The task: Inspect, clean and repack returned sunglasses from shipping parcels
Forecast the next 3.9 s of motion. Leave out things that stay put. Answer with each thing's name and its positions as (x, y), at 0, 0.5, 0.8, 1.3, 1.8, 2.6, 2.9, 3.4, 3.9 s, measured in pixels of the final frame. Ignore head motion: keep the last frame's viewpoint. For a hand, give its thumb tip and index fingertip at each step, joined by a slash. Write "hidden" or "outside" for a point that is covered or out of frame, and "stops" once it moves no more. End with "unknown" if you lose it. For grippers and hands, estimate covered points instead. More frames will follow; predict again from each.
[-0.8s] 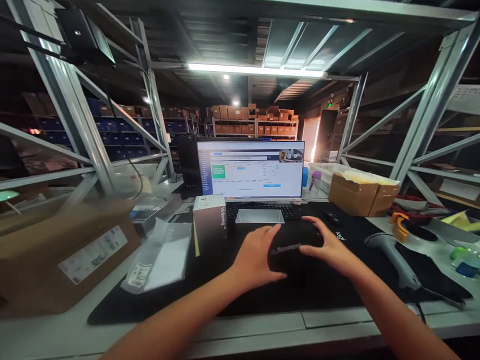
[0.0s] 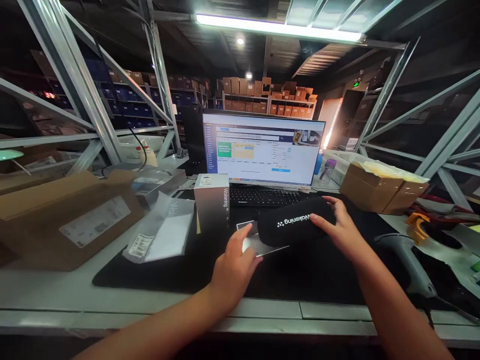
black sunglasses case: (296, 222) (284, 225) (259, 234) (260, 235) (271, 229) (291, 222) hidden hidden hidden
white inner box tray: (266, 250) (273, 259) (268, 248) (272, 245) (276, 243) (296, 238) hidden hidden hidden
printed sunglasses box sleeve: (213, 205) (213, 205) (213, 205) (213, 205) (207, 204) (226, 218) (262, 238) (257, 254) (287, 264)
gray barcode scanner: (409, 261) (409, 261) (409, 261) (409, 261) (409, 261) (409, 261) (409, 261) (399, 251) (408, 262)
left hand: (255, 253)/(251, 260) (251, 262)/(247, 268) (248, 254)/(243, 252) (233, 212)/(223, 189) (215, 198)/(209, 176) (192, 219)/(198, 200) (233, 260)/(222, 210) (243, 275)/(241, 246) (273, 290)/(294, 288)
right hand: (312, 213)/(321, 198) (305, 207)/(314, 195) (283, 224)/(288, 217) (299, 226)/(300, 202) (294, 247)/(294, 215) (310, 243)/(309, 206) (289, 262)/(292, 210) (374, 243)/(394, 243) (388, 258)/(390, 270)

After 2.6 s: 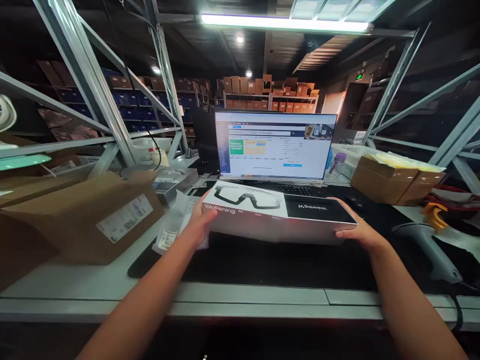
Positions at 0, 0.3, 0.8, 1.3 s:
printed sunglasses box sleeve: (246, 211) (283, 228) (281, 242) (312, 250)
gray barcode scanner: (430, 249) (430, 249) (420, 237) (433, 246)
left hand: (219, 211)/(219, 194) (259, 249)/(243, 202) (271, 262)/(271, 233) (301, 274)/(327, 269)
right hand: (333, 231)/(326, 197) (316, 248)/(309, 201) (393, 231)/(414, 230) (410, 244)/(413, 255)

